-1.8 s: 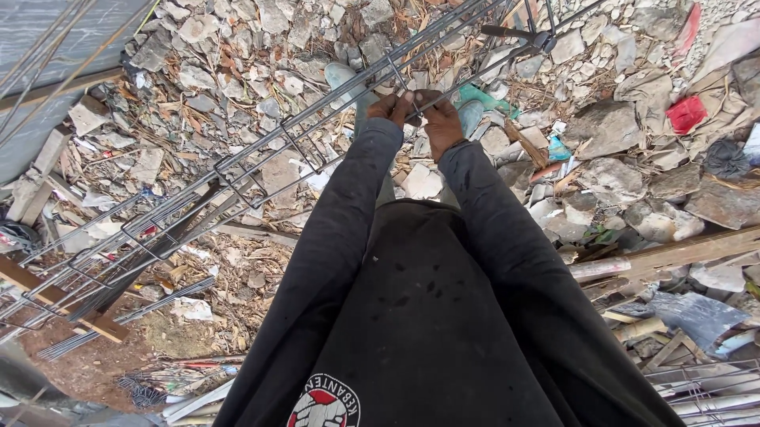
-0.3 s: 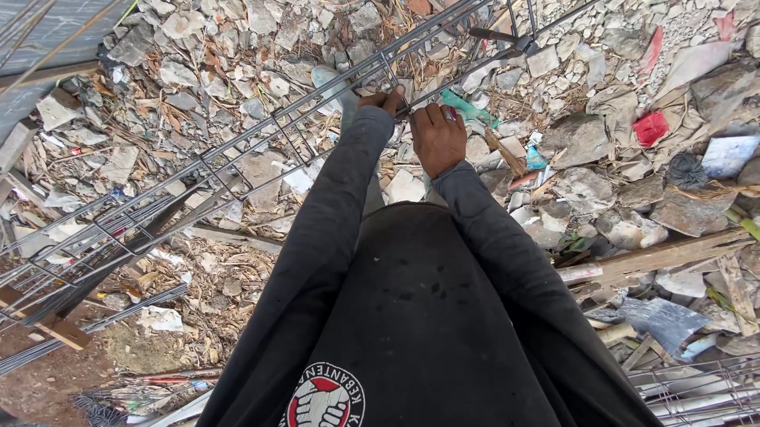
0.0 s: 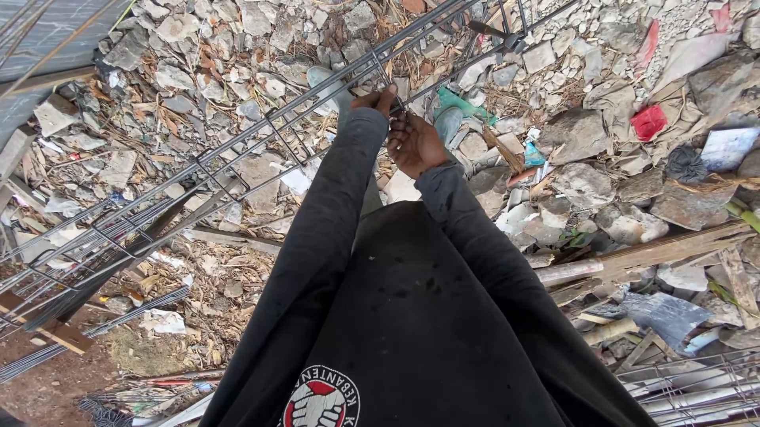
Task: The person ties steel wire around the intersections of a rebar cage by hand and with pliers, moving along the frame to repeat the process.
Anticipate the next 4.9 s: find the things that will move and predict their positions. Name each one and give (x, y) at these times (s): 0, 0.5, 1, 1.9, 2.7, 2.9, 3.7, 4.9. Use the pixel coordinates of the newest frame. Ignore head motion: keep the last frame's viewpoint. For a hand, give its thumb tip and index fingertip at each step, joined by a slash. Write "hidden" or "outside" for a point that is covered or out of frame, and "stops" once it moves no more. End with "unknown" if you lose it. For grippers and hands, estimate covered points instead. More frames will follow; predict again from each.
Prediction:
dark steel pliers: (499, 39) (502, 50) (510, 118) (424, 152) (416, 140) (423, 128) (427, 117) (420, 129)
thin steel tie wire: (395, 110) (402, 104) (401, 95) (406, 97) (405, 93) (404, 92) (407, 88) (446, 80)
left hand: (392, 90)/(392, 106) (398, 87)/(401, 97) (393, 81)/(394, 90) (399, 78)/(399, 92) (400, 78)/(399, 92) (399, 76)/(401, 90) (401, 69)/(403, 84) (441, 107)/(444, 128)
right hand: (404, 115)/(411, 115) (509, 54)/(520, 43) (507, 105)/(496, 86) (419, 158)/(410, 143) (407, 160)/(435, 140) (429, 152)/(442, 128) (438, 137)/(445, 117) (441, 152)/(436, 159)

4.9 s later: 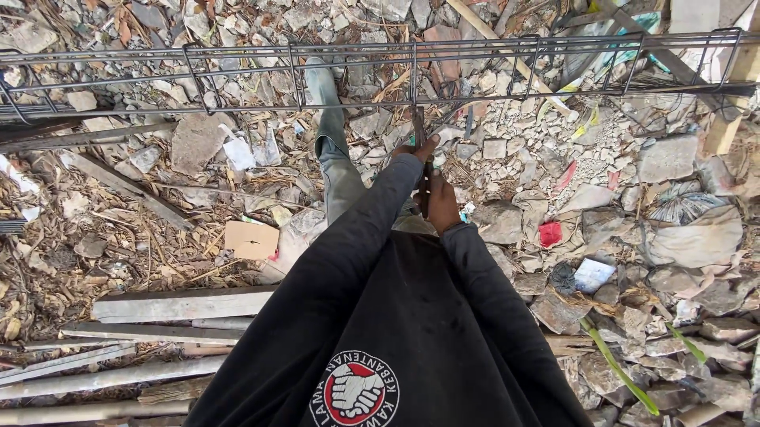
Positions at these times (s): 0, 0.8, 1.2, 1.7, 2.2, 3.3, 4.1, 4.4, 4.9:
dark steel pliers: (422, 148) (414, 137) (390, 138) (392, 126) (384, 132) (537, 185) (642, 45) stops
left hand: (434, 140)/(424, 159) (429, 126)/(438, 141) (417, 130)/(410, 142) (426, 126)/(418, 142) (416, 124)/(414, 138) (456, 161)/(459, 131) (415, 131)/(405, 123) (399, 151)/(389, 153) (393, 151)/(386, 151)
right hand: (433, 174)/(421, 180) (435, 172)/(417, 175) (415, 177)/(404, 186) (431, 162)/(419, 174) (429, 162)/(411, 169) (614, 187)/(616, 184) (714, 88)/(708, 91) (732, 30)/(723, 50) outside

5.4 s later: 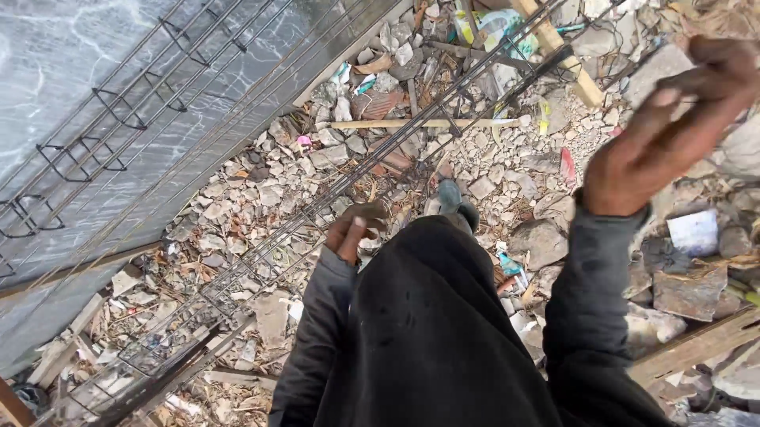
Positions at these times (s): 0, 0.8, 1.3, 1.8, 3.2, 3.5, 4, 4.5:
left hand: (353, 220)/(373, 209) (128, 333)/(132, 297) (125, 335)/(112, 312) (120, 337)/(108, 316) (128, 329)/(119, 308) (126, 349)/(123, 343) (119, 377)/(112, 374) (115, 396)/(105, 390)

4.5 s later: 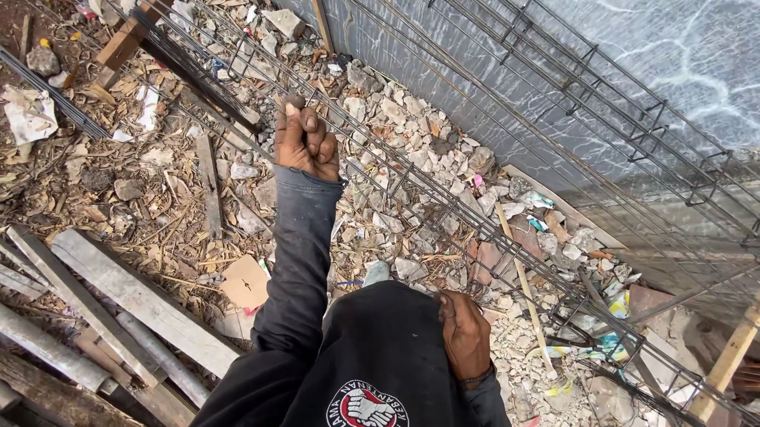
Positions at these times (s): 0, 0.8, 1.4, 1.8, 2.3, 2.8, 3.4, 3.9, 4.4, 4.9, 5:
thin steel tie wire: hidden (428, 223) (448, 214) (432, 223) (417, 148) (399, 109) (350, 54) (438, 251) (447, 237) stops
left hand: (294, 110)/(297, 98) (412, 202)/(414, 191) (427, 187)/(431, 188) (404, 173)/(402, 177) (363, 71)/(374, 88) (358, 53)/(378, 58) (317, 8)/outside (388, 232)/(402, 229) (424, 250)/(428, 247) (446, 245)/(445, 242) (447, 243)/(447, 240)
right hand: (445, 299)/(442, 292) (445, 259)/(442, 248) (463, 261)/(461, 240) (463, 290)/(451, 288) (523, 387)/(507, 387) (467, 328)/(455, 326) (431, 273)/(423, 278) (481, 271)/(483, 266) (476, 232)/(480, 234) (468, 234)/(474, 233) (466, 235)/(473, 226)

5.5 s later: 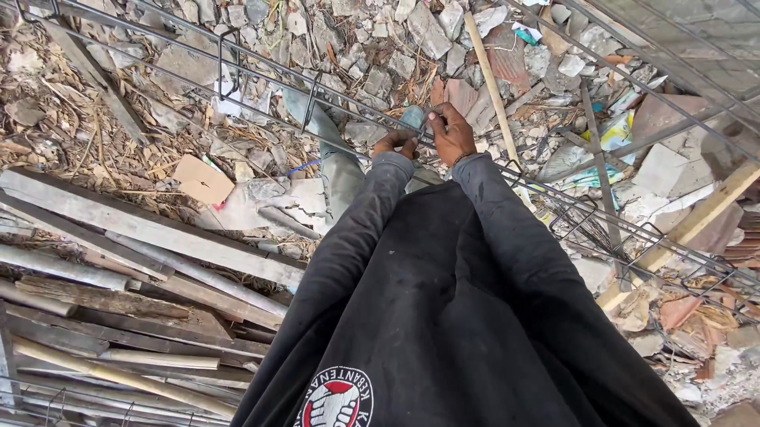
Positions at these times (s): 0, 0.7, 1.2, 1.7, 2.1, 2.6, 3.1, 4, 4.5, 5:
thin steel tie wire: (422, 133) (422, 126) (425, 127) (414, 133) (413, 135) (418, 136) (417, 137) (425, 135) (444, 130) (443, 133)
left hand: (415, 141)/(415, 135) (418, 136)/(413, 132) (417, 134)/(412, 131) (415, 134)/(412, 134) (413, 136)/(412, 137) (416, 141)/(412, 144) (418, 140)/(410, 144) (417, 146)/(415, 147) (429, 135)/(429, 128) (480, 84)/(477, 90)
right hand: (430, 116)/(431, 115) (428, 117)/(431, 111) (432, 113)/(435, 111) (422, 140)/(426, 136) (418, 144)/(430, 131) (422, 147)/(426, 135) (424, 149)/(424, 139) (435, 134)/(438, 127) (447, 144)/(450, 136) (459, 128)/(449, 117)

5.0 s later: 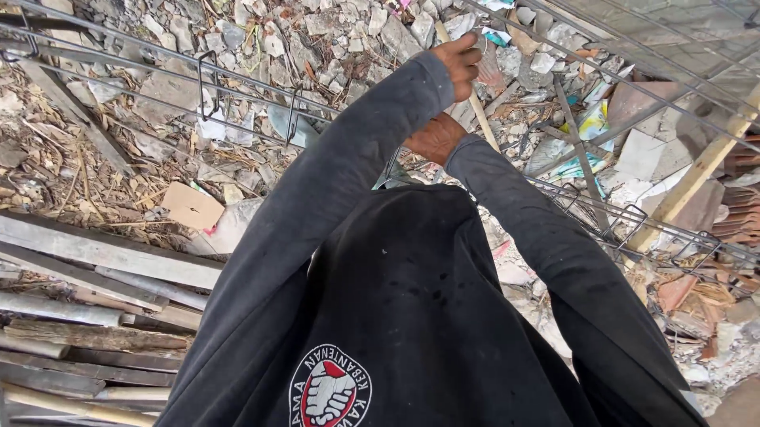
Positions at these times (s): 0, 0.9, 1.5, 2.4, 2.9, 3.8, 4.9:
dark steel pliers: hidden (505, 206) (514, 196) (439, 151) (426, 86) (423, 91) (447, 145)
thin steel tie wire: (415, 132) (414, 137) (402, 139) (426, 137) (439, 127) (442, 120) (450, 128)
left hand: (445, 81)/(443, 87) (406, 149)/(401, 141) (400, 136)/(396, 135) (424, 138)/(416, 137) (440, 135)/(433, 135) (444, 127)/(435, 128) (449, 132)/(442, 129)
right hand: (430, 125)/(420, 115) (428, 129)/(429, 120) (516, 207)/(527, 202) (477, 165)/(451, 134) (467, 76)/(430, 102) (462, 74)/(439, 99) (490, 157)/(488, 134)

